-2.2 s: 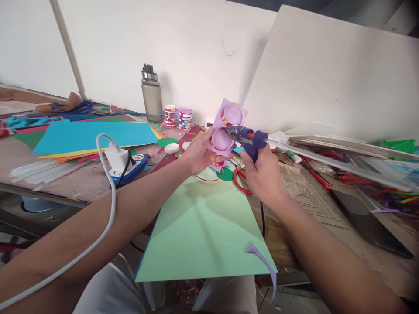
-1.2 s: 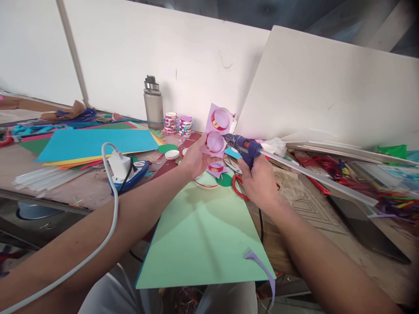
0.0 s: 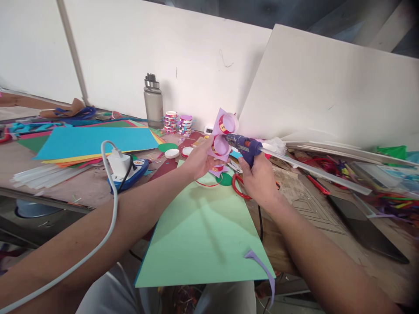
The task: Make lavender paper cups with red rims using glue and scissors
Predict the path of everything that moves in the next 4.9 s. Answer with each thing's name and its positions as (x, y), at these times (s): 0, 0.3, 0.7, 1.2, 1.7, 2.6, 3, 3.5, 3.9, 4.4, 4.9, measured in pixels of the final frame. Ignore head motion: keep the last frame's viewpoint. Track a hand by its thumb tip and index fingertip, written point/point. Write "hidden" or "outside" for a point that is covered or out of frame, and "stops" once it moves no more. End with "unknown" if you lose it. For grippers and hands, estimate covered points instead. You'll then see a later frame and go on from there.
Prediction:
blue hot glue gun: (247, 146) (247, 146) (245, 146) (246, 146) (261, 143) (286, 179) stops
lavender sheet with two red rims: (223, 134) (218, 131) (217, 134) (220, 134) (215, 136) (199, 120) (206, 126) (228, 162) (218, 197) stops
red-handled scissors: (238, 183) (238, 183) (238, 183) (238, 183) (238, 183) (238, 183) (238, 183) (238, 183) (246, 169) (260, 145) (255, 158)
left hand: (214, 133)/(221, 134) (208, 131)/(216, 132) (209, 133)/(218, 133) (213, 133)/(219, 134) (207, 133)/(213, 134) (187, 122)/(197, 121) (195, 120)/(207, 124) (222, 149)/(224, 156) (229, 169)/(223, 177) (222, 155)/(216, 159) (220, 163)/(216, 168)
right hand: (239, 156)/(242, 153) (240, 156)/(242, 154) (236, 155)/(237, 152) (237, 154)/(239, 157) (250, 150)/(252, 154) (288, 172)/(290, 178) (233, 169)/(239, 168) (242, 177)/(243, 170) (241, 169)/(242, 161) (256, 157)/(261, 138) (239, 157)/(241, 155)

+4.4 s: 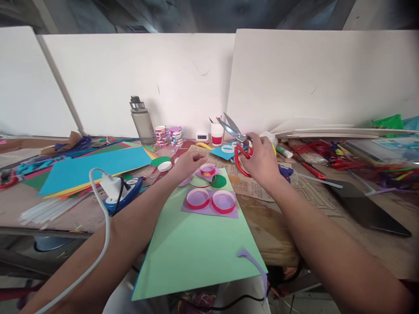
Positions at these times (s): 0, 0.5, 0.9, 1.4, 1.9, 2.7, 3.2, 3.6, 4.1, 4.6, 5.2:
lavender piece with one red rim: (208, 172) (210, 172) (212, 172) (218, 162) (214, 153) (197, 146) (185, 141) stops
red-handled scissors: (240, 146) (239, 159) (228, 164) (224, 165) (235, 156) (233, 178) (222, 185) stops
hourglass-shaped lavender scrap: hidden hidden hidden hidden hidden (210, 167) (210, 167) (210, 167) (210, 165) (212, 174) (219, 181)
thin red paper ring: (199, 182) (199, 182) (199, 182) (199, 182) (199, 182) (199, 182) (199, 182) (199, 182) (199, 182) (198, 180) (208, 172)
left hand: (210, 160)/(207, 165) (211, 169)/(208, 174) (209, 169)/(204, 174) (209, 157)/(211, 160) (214, 152)/(212, 148) unknown
right hand: (244, 156)/(245, 137) (228, 159)/(230, 157) (227, 165)/(226, 158) (218, 163)/(224, 155) (222, 151)/(229, 148) (238, 176)/(239, 166) (214, 172)/(207, 168) (213, 168)/(211, 172) (213, 163)/(204, 163) (215, 180)/(214, 185) (219, 180)/(220, 183)

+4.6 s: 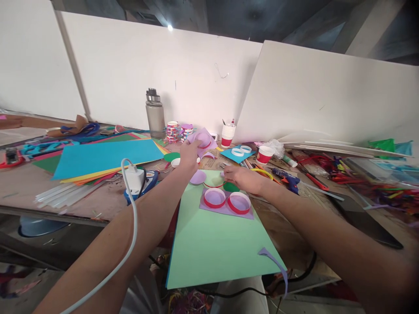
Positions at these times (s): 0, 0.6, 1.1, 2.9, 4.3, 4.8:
lavender piece with one red rim: (202, 140) (202, 141) (200, 141) hidden (213, 147) (215, 148)
red-handled scissors: (251, 186) (251, 186) (251, 186) (251, 186) (246, 166) (245, 169)
hourglass-shaped lavender scrap: (223, 174) (236, 181) (213, 260) hidden hidden hidden
thin red paper ring: (215, 179) (244, 171) hidden hidden hidden hidden
right hand: (228, 180)/(226, 185) (242, 181)/(242, 184) (256, 238)/(262, 244) (228, 160)/(223, 162) (250, 175)/(249, 158) unknown

